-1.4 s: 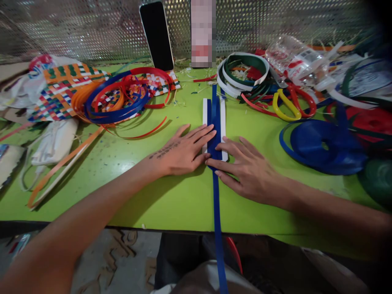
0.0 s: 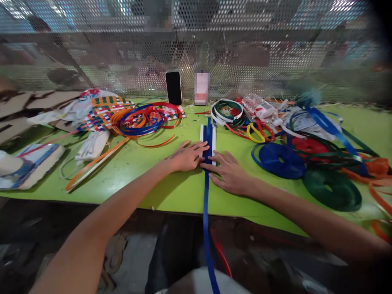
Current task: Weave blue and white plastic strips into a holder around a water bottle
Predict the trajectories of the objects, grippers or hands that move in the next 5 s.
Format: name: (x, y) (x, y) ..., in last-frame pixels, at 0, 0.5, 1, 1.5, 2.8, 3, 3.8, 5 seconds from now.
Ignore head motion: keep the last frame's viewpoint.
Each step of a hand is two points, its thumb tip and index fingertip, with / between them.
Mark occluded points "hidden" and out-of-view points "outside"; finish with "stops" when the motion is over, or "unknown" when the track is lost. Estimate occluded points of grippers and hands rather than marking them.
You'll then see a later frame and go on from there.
left hand: (203, 158)/(209, 149) (201, 158)/(209, 149) (203, 155)/(212, 146) (204, 156)/(213, 147) (206, 159)/(218, 152) (209, 160)/(218, 153) (211, 159)/(219, 154) (206, 157)/(212, 152)
right hand: (210, 175)/(200, 166) (206, 174)/(200, 166) (207, 176)/(200, 166) (213, 166)/(208, 165) (210, 171)/(210, 169) (210, 170)/(214, 166) (210, 169)/(210, 169) (210, 145)/(213, 150)

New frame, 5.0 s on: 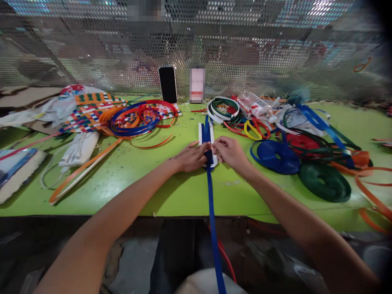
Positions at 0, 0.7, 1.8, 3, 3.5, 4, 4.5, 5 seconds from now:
right hand: (211, 144)/(213, 149) (206, 166)/(204, 168) (211, 169)/(216, 159) (212, 174)/(213, 161) (211, 175)/(210, 159) (211, 175)/(210, 161) (211, 175)/(211, 157) (215, 162)/(212, 156)

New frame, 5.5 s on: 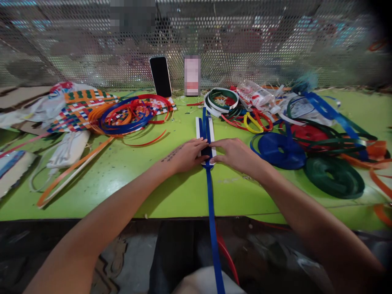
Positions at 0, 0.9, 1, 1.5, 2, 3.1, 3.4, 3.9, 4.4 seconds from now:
right hand: (211, 159)/(207, 148) (210, 157)/(211, 152) (210, 157)/(210, 153) (211, 159)/(210, 147) (206, 164)/(207, 162) (202, 179)/(203, 167) (202, 178)/(202, 167) (200, 178)/(202, 167) (202, 174)/(202, 167)

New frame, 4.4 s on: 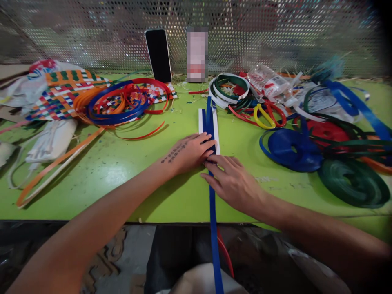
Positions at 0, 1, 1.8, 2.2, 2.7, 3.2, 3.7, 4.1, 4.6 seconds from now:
left hand: (210, 151)/(215, 142) (204, 147)/(215, 142) (202, 149)/(221, 144) (203, 152)/(220, 144) (205, 155)/(219, 144) stops
right hand: (204, 174)/(204, 166) (215, 171)/(204, 165) (216, 154)/(211, 154) (195, 163)/(212, 164) (194, 165)/(208, 166) (196, 168)/(209, 167) (198, 169)/(209, 167) (195, 167)/(209, 166) (195, 166)/(209, 167)

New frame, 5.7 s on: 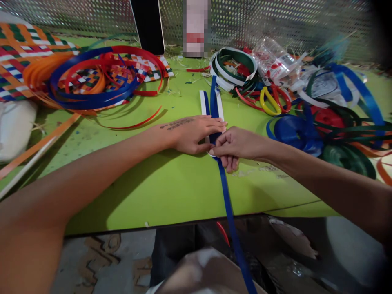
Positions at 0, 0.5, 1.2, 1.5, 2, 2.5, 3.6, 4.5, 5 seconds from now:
right hand: (204, 159)/(218, 159) (201, 158)/(216, 158) (199, 157)/(215, 158) (200, 157)/(215, 158) (224, 133)/(238, 145) (221, 149)/(236, 152) (224, 159)/(236, 150) (226, 159)/(226, 157) (225, 157)/(227, 159)

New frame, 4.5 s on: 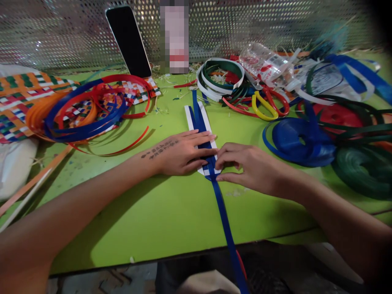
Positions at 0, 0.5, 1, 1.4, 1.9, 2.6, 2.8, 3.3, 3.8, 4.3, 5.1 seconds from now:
curled white plastic strip: (212, 95) (212, 95) (212, 95) (212, 95) (212, 95) (212, 95) (212, 95) (212, 95) (217, 95) (250, 42) (321, 90)
right hand: (216, 177)/(217, 174) (215, 175)/(218, 177) (216, 175)/(216, 175) (216, 174)/(216, 176) (215, 175)/(216, 176) (216, 144)/(214, 146) (236, 119)/(227, 117) (237, 91)/(229, 90) (228, 92)/(223, 97) (268, 40)/(252, 45) (249, 100)/(239, 107)

